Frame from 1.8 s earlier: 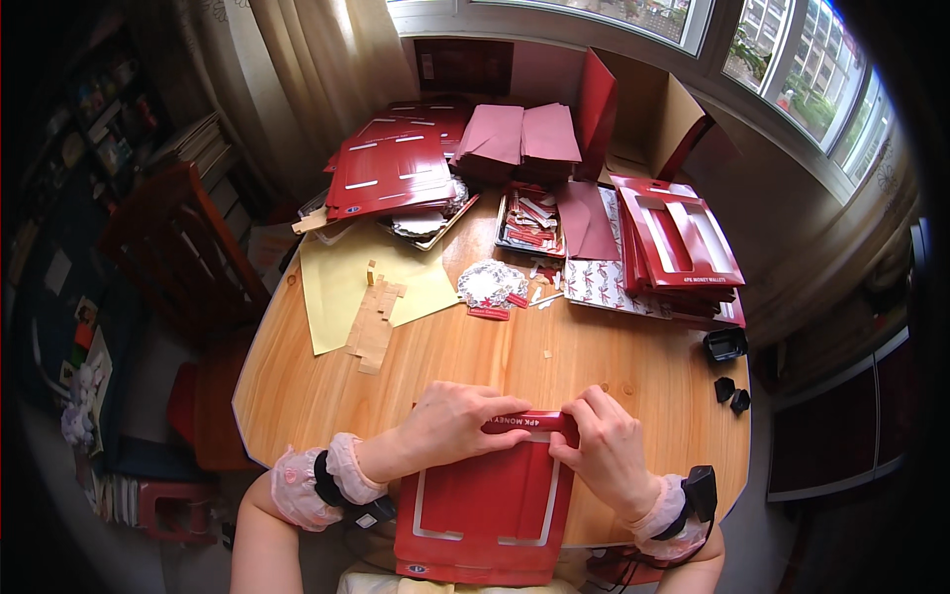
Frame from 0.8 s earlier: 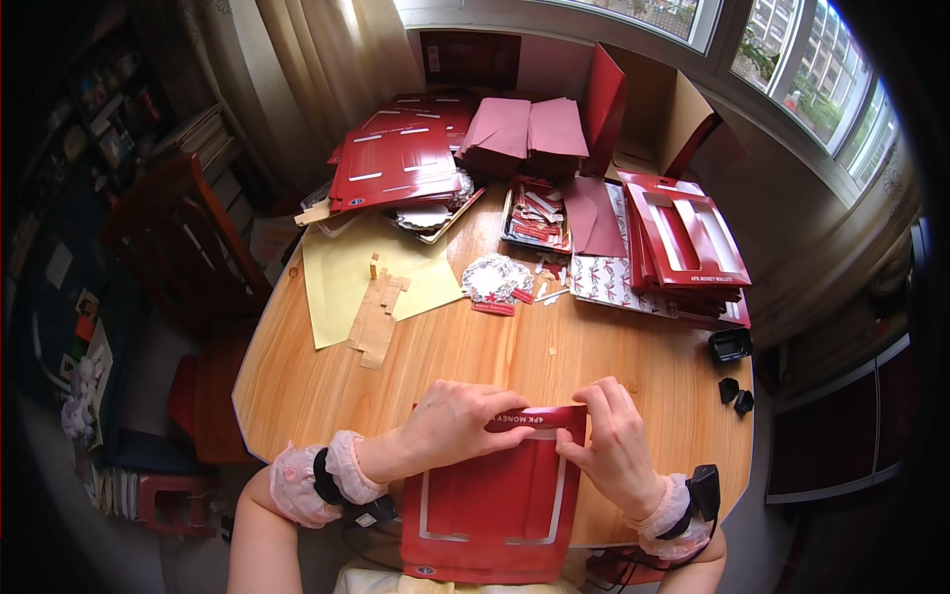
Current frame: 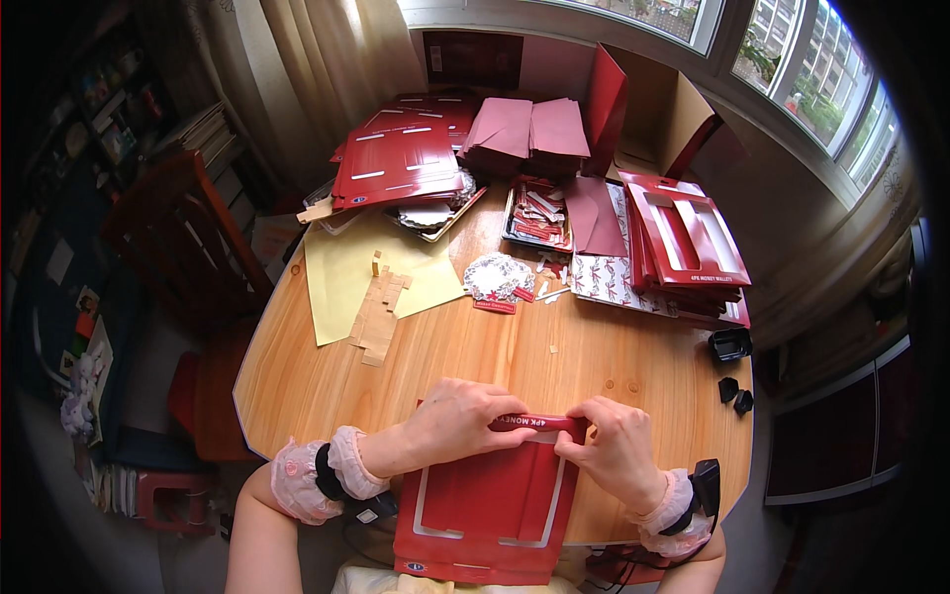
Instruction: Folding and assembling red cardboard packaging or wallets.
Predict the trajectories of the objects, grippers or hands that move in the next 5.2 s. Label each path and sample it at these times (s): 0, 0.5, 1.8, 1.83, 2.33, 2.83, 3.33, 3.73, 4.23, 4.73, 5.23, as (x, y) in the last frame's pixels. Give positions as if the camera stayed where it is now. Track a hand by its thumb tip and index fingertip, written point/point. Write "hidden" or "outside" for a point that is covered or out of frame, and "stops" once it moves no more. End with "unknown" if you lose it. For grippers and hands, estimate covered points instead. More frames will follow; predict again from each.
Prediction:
red cardboard money wallet package: (487, 493) (484, 491) (481, 488) (481, 488) (480, 483) (481, 482) (502, 477) (506, 479) (509, 468) (500, 478) (510, 484)
left hand: (526, 433)/(517, 416) (526, 428)/(531, 410) (524, 411)/(525, 405) (523, 410)/(525, 404) (522, 405)/(521, 401) (524, 405)/(522, 399) (508, 397)/(514, 392) (495, 398)/(520, 390) (493, 388)/(520, 381) (520, 397)/(500, 399) (523, 406)/(529, 401)
right hand: (564, 434)/(574, 424) (560, 424)/(563, 412) (557, 407)/(552, 404) (559, 406)/(555, 403) (552, 405)/(548, 400) (552, 409)/(548, 406) (573, 389)/(569, 391) (576, 384)/(571, 389) (581, 382)/(575, 375) (570, 391)/(569, 392) (570, 388)/(571, 390)

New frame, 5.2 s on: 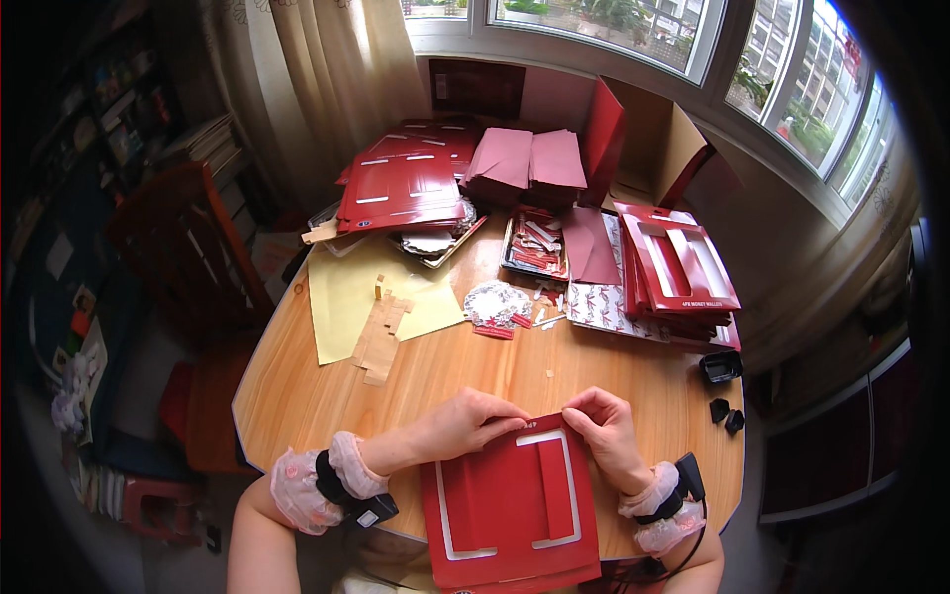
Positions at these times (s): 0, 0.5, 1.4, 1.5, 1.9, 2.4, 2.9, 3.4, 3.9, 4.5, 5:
red cardboard money wallet package: (508, 502) (529, 500) (523, 506) (523, 506) (526, 504) (538, 464) (540, 458) (534, 469) (526, 483) (515, 498) (504, 508)
left hand: (521, 427)/(527, 422) (516, 430)/(524, 420) (520, 434)/(516, 433) (515, 434)/(512, 433) (513, 426)/(517, 422) (497, 390)/(502, 380) (494, 381)/(489, 371) (497, 388)/(502, 378) (505, 405)/(510, 400) (512, 420)/(517, 416) (525, 429)/(528, 424)
right hand: (566, 409)/(567, 412) (576, 399)/(576, 402) (568, 406)/(568, 407) (569, 406)/(567, 407) (572, 402)/(570, 403) (612, 374)/(610, 377) (620, 369)/(621, 369) (610, 374)/(609, 375) (590, 389)/(589, 390) (566, 408)/(564, 408) (548, 417)/(546, 419)

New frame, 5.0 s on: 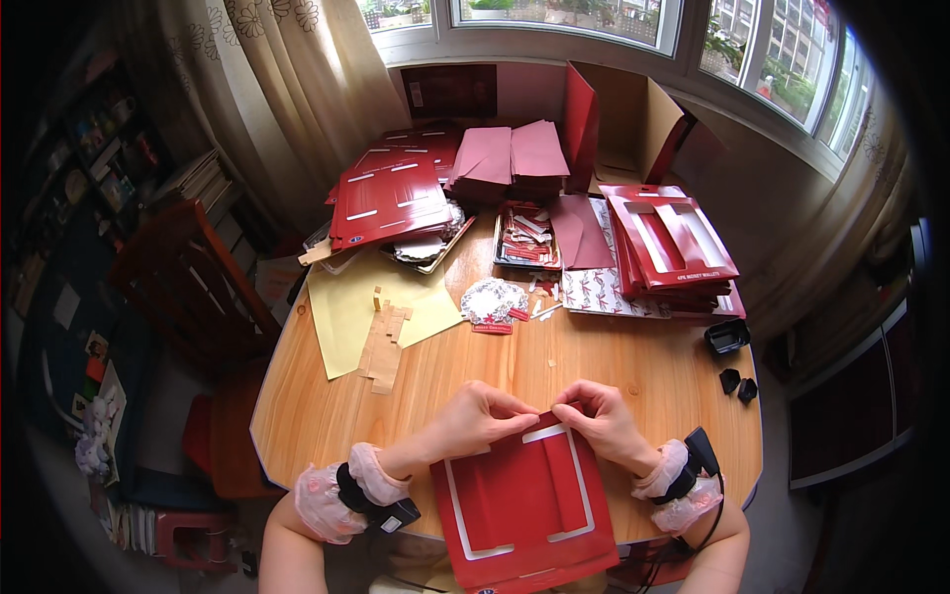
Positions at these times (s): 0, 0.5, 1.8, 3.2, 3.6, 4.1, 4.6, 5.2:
red cardboard money wallet package: (521, 502) (516, 501) (523, 506) (533, 482) (562, 461) (572, 445) (577, 444) (569, 472)
left hand: (533, 421)/(536, 417) (532, 415)/(536, 409) (534, 421)/(530, 422) (515, 405)/(521, 402) (506, 395)/(512, 391) (488, 366)/(494, 369) (491, 363)/(511, 354) (500, 385)/(517, 381)
right hand: (555, 407)/(553, 409) (557, 405)/(555, 406) (559, 409)/(560, 411) (588, 377)/(586, 380) (614, 355)/(610, 358) (635, 338)/(630, 341) (635, 337)/(628, 341) (611, 357)/(607, 362)

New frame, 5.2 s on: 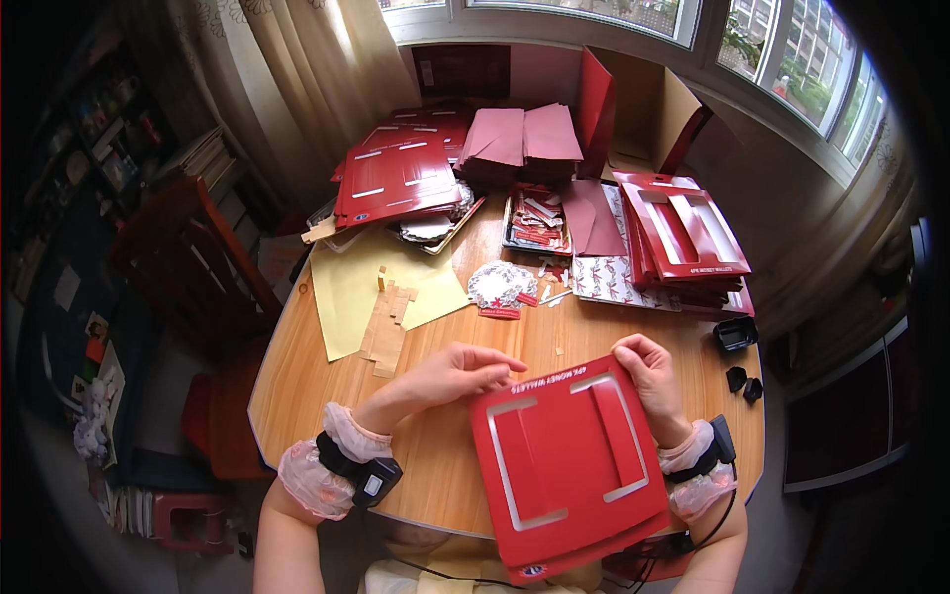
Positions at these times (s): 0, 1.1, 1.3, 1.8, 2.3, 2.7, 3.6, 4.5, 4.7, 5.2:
red cardboard money wallet package: (572, 463) (546, 432) (553, 406) (536, 294) (578, 282) (503, 190) (615, 449) (548, 450) (545, 449) (540, 451)
left hand: (505, 371)/(523, 367) (513, 358)/(526, 340) (495, 335)/(507, 319) (440, 308)/(440, 293) (513, 352)/(522, 327) (431, 301)/(432, 274) (530, 390)/(546, 373) (517, 388)/(525, 349) (512, 380)/(519, 345) (512, 376)/(516, 361)
right hand: (618, 347)/(615, 352) (638, 330)/(627, 326) (668, 313)/(655, 312) (621, 350)/(594, 354) (619, 352)/(601, 351) (598, 406)/(584, 401) (567, 387)/(538, 378) (614, 351)/(609, 347) (621, 347)/(615, 344) (619, 357)/(617, 359)

